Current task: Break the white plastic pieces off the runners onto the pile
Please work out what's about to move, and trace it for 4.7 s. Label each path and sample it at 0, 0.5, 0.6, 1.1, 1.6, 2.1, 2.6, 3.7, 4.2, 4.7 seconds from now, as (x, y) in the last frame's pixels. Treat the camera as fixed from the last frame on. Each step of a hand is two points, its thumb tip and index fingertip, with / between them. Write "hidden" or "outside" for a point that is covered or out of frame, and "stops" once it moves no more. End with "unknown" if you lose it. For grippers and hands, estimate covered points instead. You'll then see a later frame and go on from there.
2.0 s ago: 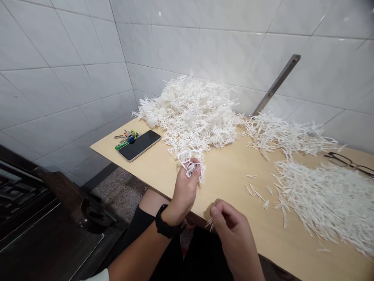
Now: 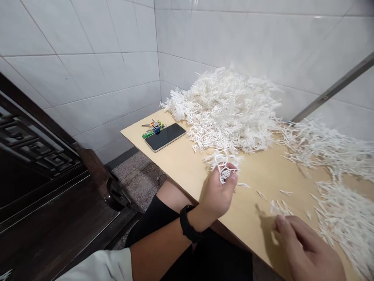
white branched plastic runner: (224, 168) (232, 177) (235, 179) (224, 170) (250, 189) (262, 193) (256, 205) (255, 209) (250, 196) (253, 204)
left hand: (240, 176)/(237, 171) (250, 186)/(247, 181) (254, 190)/(251, 184) (238, 178)/(237, 175) (250, 184)/(261, 183) (250, 182)/(259, 188) (268, 208)/(273, 205) (278, 219)/(281, 216) (262, 195)/(266, 200) (278, 218)/(253, 218)

